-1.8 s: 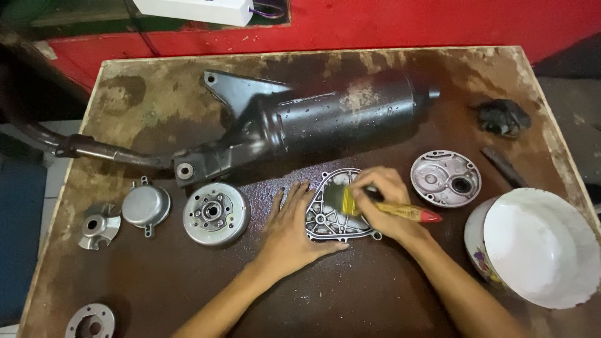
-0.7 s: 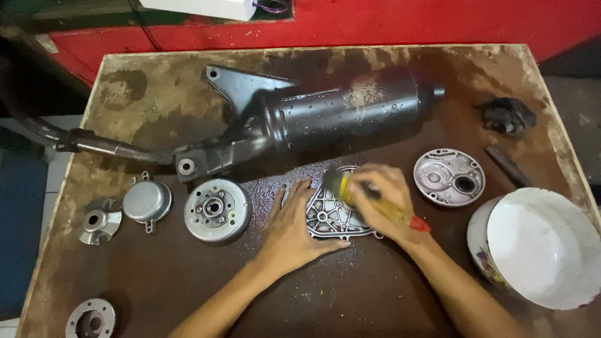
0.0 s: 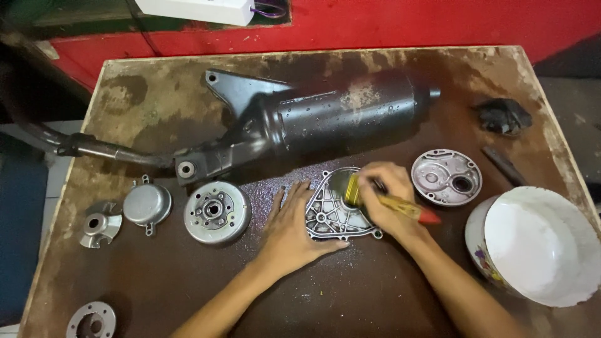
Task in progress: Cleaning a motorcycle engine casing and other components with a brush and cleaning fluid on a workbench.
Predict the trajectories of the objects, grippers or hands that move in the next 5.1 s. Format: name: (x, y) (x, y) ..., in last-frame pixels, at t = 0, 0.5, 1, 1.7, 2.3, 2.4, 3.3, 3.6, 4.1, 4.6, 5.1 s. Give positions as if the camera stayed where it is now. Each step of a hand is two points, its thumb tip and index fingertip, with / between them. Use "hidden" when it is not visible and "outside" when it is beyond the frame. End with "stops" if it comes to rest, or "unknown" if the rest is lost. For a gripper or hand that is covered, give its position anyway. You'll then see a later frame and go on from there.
yellow paintbrush with red-tipped handle: (383, 200) (388, 207) (391, 211) (391, 193) (388, 201) (387, 210) (377, 202) (376, 201) (381, 209) (386, 214) (389, 208)
right hand: (361, 180)/(362, 178) (364, 193)/(363, 194) (365, 200)/(365, 202) (372, 174)/(368, 174) (369, 181)/(366, 182) (361, 195)/(359, 195) (354, 184)/(354, 180) (354, 182)/(354, 178) (357, 195)/(353, 193) (359, 199)/(359, 198) (364, 191)/(363, 195)

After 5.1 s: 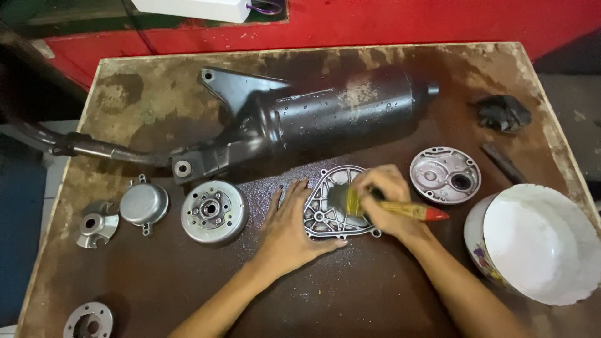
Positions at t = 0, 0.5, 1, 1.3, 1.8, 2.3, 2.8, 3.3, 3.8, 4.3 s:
yellow paintbrush with red-tipped handle: (387, 207) (390, 190) (389, 192) (384, 190) (380, 193) (385, 200) (382, 207) (382, 200) (386, 195) (388, 199)
right hand: (362, 189)/(361, 194) (372, 169)/(370, 169) (370, 170)/(369, 171) (367, 168)/(366, 166) (358, 173)/(358, 169) (357, 185)/(356, 186) (354, 192)/(353, 190) (359, 182)/(357, 181) (367, 174)/(364, 171) (362, 181)/(360, 184)

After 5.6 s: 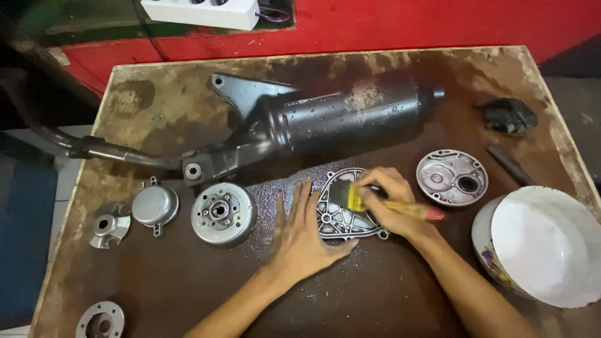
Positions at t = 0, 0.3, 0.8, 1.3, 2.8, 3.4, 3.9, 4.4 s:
yellow paintbrush with red-tipped handle: (386, 205) (397, 196) (400, 199) (401, 204) (553, 229) (524, 241) (419, 217) (418, 211)
left hand: (353, 247)/(310, 188) (346, 252)/(312, 184) (338, 259)/(316, 183) (335, 253)/(319, 185) (337, 252)/(321, 196) (345, 249)/(325, 184) stops
right hand: (361, 191)/(359, 189) (373, 181)/(369, 180) (373, 185)/(371, 184) (376, 196)/(374, 196) (510, 203)/(514, 198) (474, 210)/(477, 202) (395, 201)/(393, 190) (391, 199)/(389, 196)

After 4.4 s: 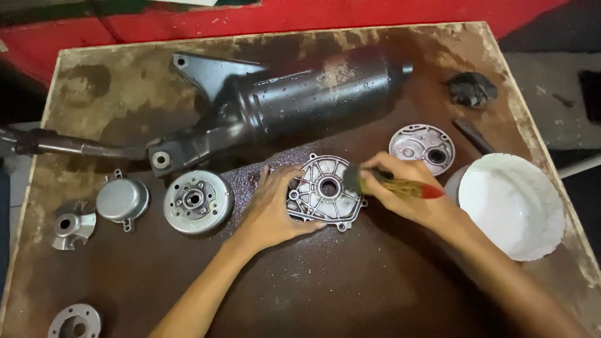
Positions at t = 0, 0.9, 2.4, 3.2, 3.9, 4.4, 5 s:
yellow paintbrush with red-tipped handle: (391, 186) (380, 185) (349, 180) (351, 183) (349, 191) (349, 178) (352, 176)
right hand: (365, 176)/(363, 173) (356, 174)/(357, 166) (324, 176)/(323, 171) (324, 176)/(324, 168) (319, 196)/(314, 189) (323, 169)/(325, 161) (326, 165)/(328, 157)

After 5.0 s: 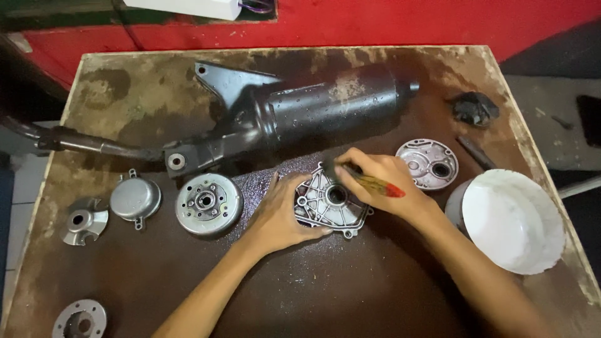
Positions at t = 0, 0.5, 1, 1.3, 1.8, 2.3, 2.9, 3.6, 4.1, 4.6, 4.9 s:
yellow paintbrush with red-tipped handle: (362, 181) (366, 185) (383, 187) (394, 191) (393, 203) (394, 208) (387, 208) (360, 188) (361, 182) (356, 187) (351, 182)
right hand: (337, 170)/(339, 163) (340, 180)/(343, 175) (358, 183)/(358, 179) (369, 187)/(370, 181) (365, 208)/(359, 199) (364, 210)/(362, 203) (355, 211)/(354, 207) (335, 181)/(339, 175) (337, 169)/(343, 163) (329, 183)/(330, 176) (328, 175)/(332, 167)

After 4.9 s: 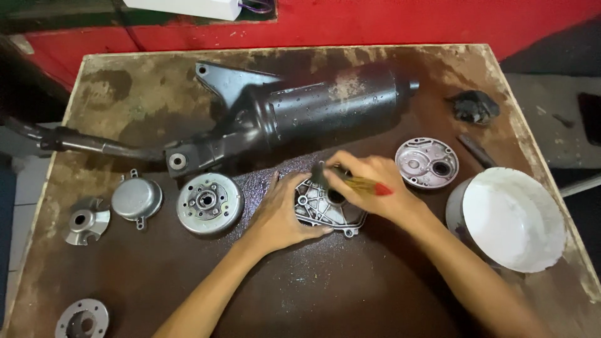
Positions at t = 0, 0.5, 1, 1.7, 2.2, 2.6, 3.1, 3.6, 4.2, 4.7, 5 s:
yellow paintbrush with red-tipped handle: (350, 182) (356, 188) (361, 196) (376, 194) (395, 198) (392, 208) (373, 192) (356, 184) (354, 190) (355, 187) (357, 183)
right hand: (327, 175)/(332, 168) (330, 184)/(334, 182) (333, 200)/(332, 198) (351, 184)/(356, 178) (370, 189)/(373, 183) (363, 208)/(362, 201) (347, 188)/(349, 179) (333, 172)/(338, 167) (328, 184)/(332, 179) (332, 177)/(336, 169) (332, 174)/(337, 167)

